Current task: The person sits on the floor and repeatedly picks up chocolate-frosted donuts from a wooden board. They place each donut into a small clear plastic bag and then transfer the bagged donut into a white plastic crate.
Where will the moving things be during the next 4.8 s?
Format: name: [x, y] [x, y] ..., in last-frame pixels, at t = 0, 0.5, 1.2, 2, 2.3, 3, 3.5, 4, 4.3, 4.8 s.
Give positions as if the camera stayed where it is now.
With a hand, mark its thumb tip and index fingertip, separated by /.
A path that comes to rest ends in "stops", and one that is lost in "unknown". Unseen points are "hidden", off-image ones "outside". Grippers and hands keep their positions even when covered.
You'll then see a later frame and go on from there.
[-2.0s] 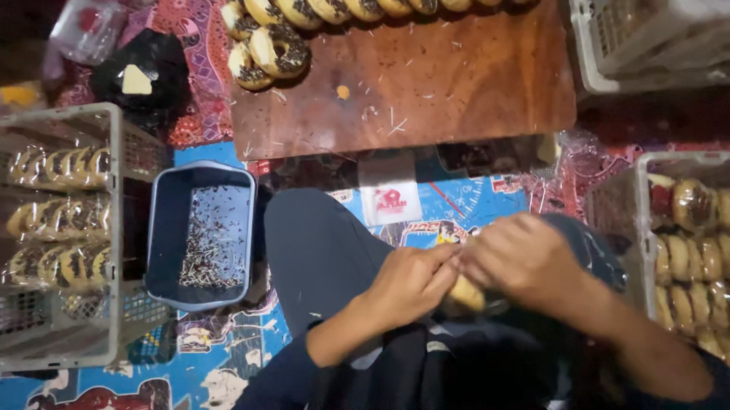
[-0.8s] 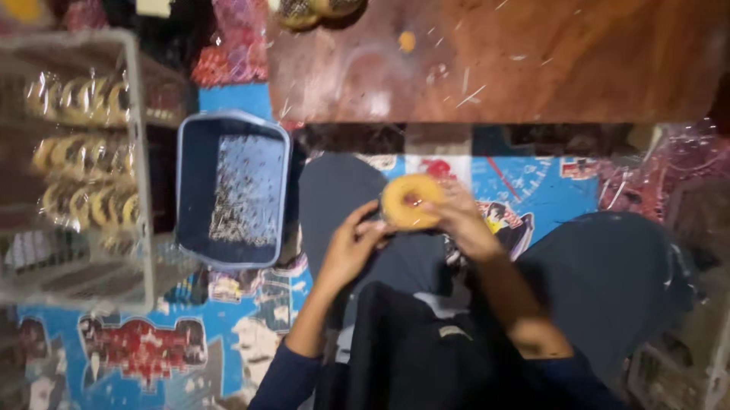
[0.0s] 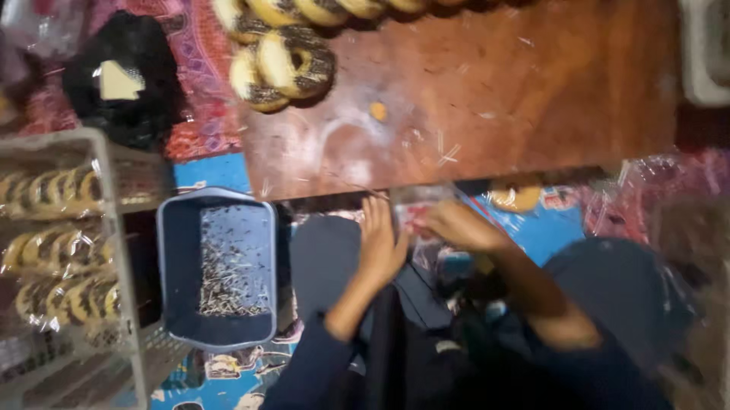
chocolate-frosted donut: [297, 63] [299, 66] [423, 197] [553, 303] [577, 351] [543, 370] [359, 277] [518, 207] [546, 201] [546, 201]
clear plastic bag with red logo: [417, 216] [276, 235] [329, 196] [542, 289] [564, 335] [541, 368] [360, 280] [518, 207] [546, 201] [546, 201]
clear plastic bag with red logo: hidden hidden [436, 229] [436, 229] [436, 229] [436, 229] [436, 229] [436, 229] [436, 223] [379, 252]
left hand: [413, 227]/[383, 192] [242, 233]/[261, 213] [295, 199]/[322, 175] [500, 253]/[498, 232] [545, 302]/[553, 259] [527, 359]/[559, 291] [335, 300]/[331, 298] [424, 249]/[409, 216] [418, 239]/[404, 204] [352, 242]/[369, 224]
right hand: [418, 232]/[417, 235] [290, 102]/[360, 24] [426, 214]/[524, 117] [577, 262]/[567, 250] [569, 341]/[564, 299] [547, 368]/[540, 306] [399, 266]/[399, 261] [520, 206]/[537, 195] [429, 208]/[428, 169] [412, 291]/[390, 257]

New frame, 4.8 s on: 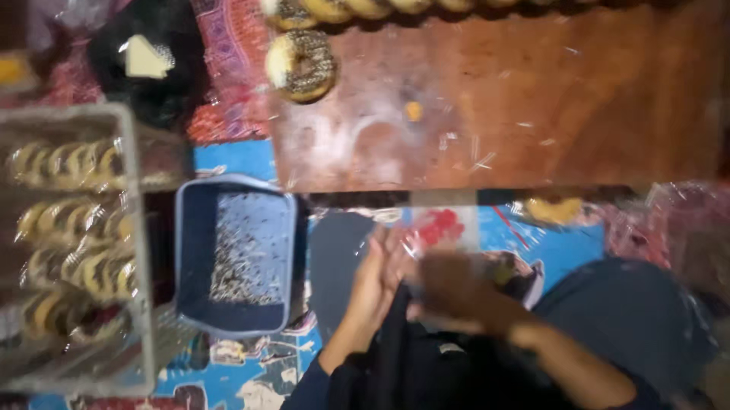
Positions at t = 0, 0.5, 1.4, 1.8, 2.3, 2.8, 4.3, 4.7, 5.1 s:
chocolate-frosted donut: [552, 210] [552, 210] [552, 210] [552, 210] [552, 210] [552, 210] outside outside hidden
chocolate-frosted donut: [301, 66] [352, 104] [475, 233] [576, 292] outside [513, 364] outside outside outside
clear plastic bag with red logo: [552, 210] [552, 210] [552, 210] [552, 210] [552, 210] [552, 210] outside outside hidden
clear plastic bag with red logo: [394, 253] [263, 227] [474, 243] [605, 313] outside [524, 378] outside outside outside
left hand: [365, 241]/[382, 224] [238, 231]/[264, 210] [445, 209]/[421, 188] [546, 284]/[522, 219] [578, 383]/[598, 379] [473, 295]/[486, 291] outside outside outside
right hand: [423, 295]/[403, 258] [358, 139]/[379, 38] [476, 262]/[595, 185] [612, 259]/[611, 245] [680, 328]/[717, 305] [543, 294]/[515, 281] outside outside outside

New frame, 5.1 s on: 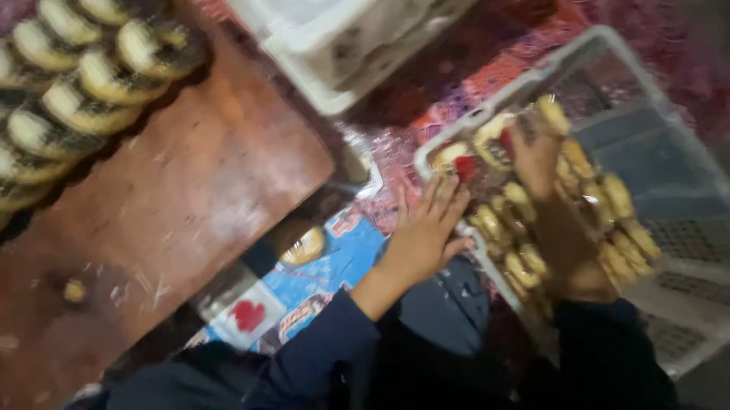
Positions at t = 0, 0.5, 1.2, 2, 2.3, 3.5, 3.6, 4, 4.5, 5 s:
chocolate-frosted donut: [502, 139] [479, 147] [441, 161] stops
chocolate-frosted donut: [160, 48] [160, 48] [160, 48] [248, 157] [245, 184] outside outside [283, 400] outside [271, 294]
clear plastic bag with red logo: [502, 139] [479, 147] [441, 161] stops
clear plastic bag with red logo: [243, 310] [243, 310] [183, 339] [137, 377] [179, 301] outside outside [275, 408] outside [265, 302]
left hand: [470, 243]/[462, 194] [243, 333]/[222, 323] [186, 367]/[147, 359] [90, 385]/[118, 350] [145, 312]/[165, 288] [239, 408]/[250, 393] outside outside outside [241, 335]/[240, 325]
right hand: [513, 123]/[535, 106] [257, 297]/[239, 285] [200, 353]/[175, 336] [265, 190]/[262, 125] [227, 214]/[278, 152] [245, 404]/[229, 393] [249, 366]/[243, 357] outside/[265, 391] [187, 400]/[192, 396] [290, 294]/[291, 279]

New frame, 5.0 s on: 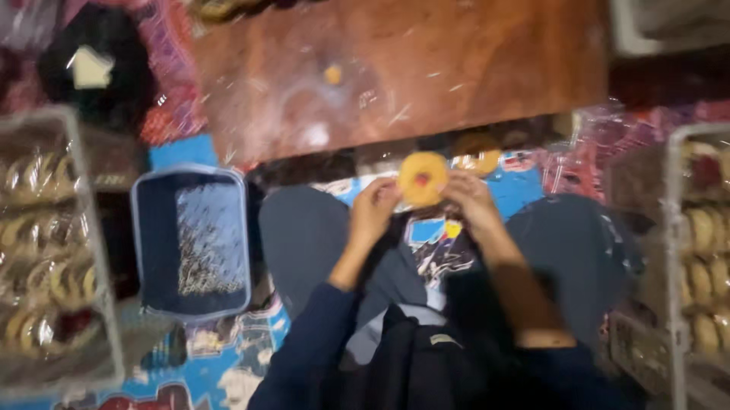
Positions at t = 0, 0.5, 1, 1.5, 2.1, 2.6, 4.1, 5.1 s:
chocolate-frosted donut: [476, 155] [531, 226] outside hidden hidden hidden hidden hidden
chocolate-frosted donut: [423, 179] [566, 249] outside hidden hidden hidden outside outside
chocolate-frosted donut: outside outside outside outside outside outside [470, 161] [463, 306]
clear plastic bag with red logo: [476, 155] [531, 226] outside hidden hidden hidden hidden hidden
clear plastic bag with red logo: [423, 181] [562, 249] outside hidden hidden hidden outside outside
clear plastic bag with red logo: [388, 172] [388, 172] [388, 172] [388, 172] [389, 176] [313, 168] [472, 157] [463, 308]
left hand: [397, 194]/[394, 186] [516, 215]/[538, 227] [492, 201]/[505, 198] [374, 181]/[355, 157] [381, 192]/[361, 161] [258, 150]/[286, 137] [459, 148]/[467, 135] [499, 304]/[513, 296]
right hand: [446, 189]/[449, 177] [640, 276]/[662, 191] outside outside [387, 174]/[394, 179] outside [490, 207]/[610, 120] [503, 291]/[481, 262]

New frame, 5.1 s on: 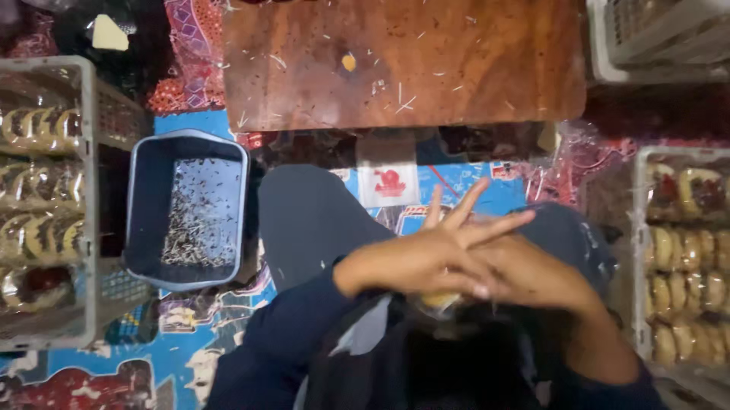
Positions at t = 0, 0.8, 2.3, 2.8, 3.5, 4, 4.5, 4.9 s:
chocolate-frosted donut: [440, 296] [305, 219] [459, 167] stops
chocolate-frosted donut: outside outside outside [517, 80] [465, 168] [475, 179] [496, 277] [448, 298]
clear plastic bag with red logo: [440, 296] [306, 221] [459, 167] stops
clear plastic bag with red logo: [388, 174] [388, 174] [315, 179] [300, 177] [452, 152] [479, 176] [503, 279] [449, 299]
left hand: [474, 284]/[486, 279] [281, 246]/[280, 246] [292, 162]/[312, 155] [278, 157]/[301, 150] [411, 135]/[421, 122] [468, 176]/[463, 162] [482, 246]/[484, 242] [487, 303]/[504, 295]
right hand: [477, 291]/[459, 262] [341, 222]/[340, 223] [473, 38]/[486, 23] [511, 99]/[580, 43] [463, 203]/[576, 138] [511, 212]/[563, 175] [510, 244]/[514, 225] [475, 305]/[460, 276]

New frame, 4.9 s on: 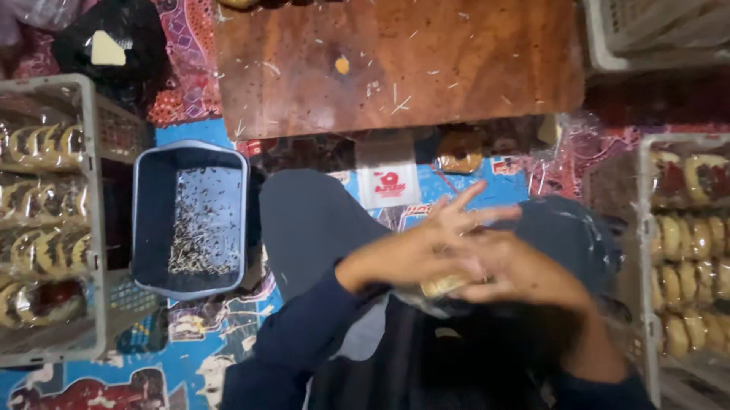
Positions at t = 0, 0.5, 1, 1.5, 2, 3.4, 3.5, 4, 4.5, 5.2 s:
chocolate-frosted donut: [445, 282] [312, 203] [430, 170] [470, 149] stops
chocolate-frosted donut: outside outside outside outside outside [476, 180] [470, 170] [472, 173] [453, 165] [458, 260]
clear plastic bag with red logo: [445, 282] [312, 207] [430, 170] [469, 150] stops
clear plastic bag with red logo: [387, 175] [387, 175] [387, 175] [387, 184] [349, 178] [410, 157] [427, 155] [456, 144] [454, 162] [466, 258]
left hand: [479, 283]/[496, 275] [292, 234]/[288, 233] [368, 219]/[356, 189] [371, 197]/[357, 175] [321, 163]/[339, 160] [382, 138]/[402, 131] [391, 139]/[411, 132] [447, 160]/[467, 154] [446, 166]/[460, 163] [454, 254]/[469, 253]
right hand: [472, 288]/[457, 260] [352, 210]/[350, 208] [437, 174]/[443, 164] [360, 152]/[357, 132] [378, 198]/[374, 149] [463, 206]/[588, 154] [469, 205]/[585, 149] [465, 203]/[590, 151] [499, 186]/[584, 137] [558, 230]/[559, 186]

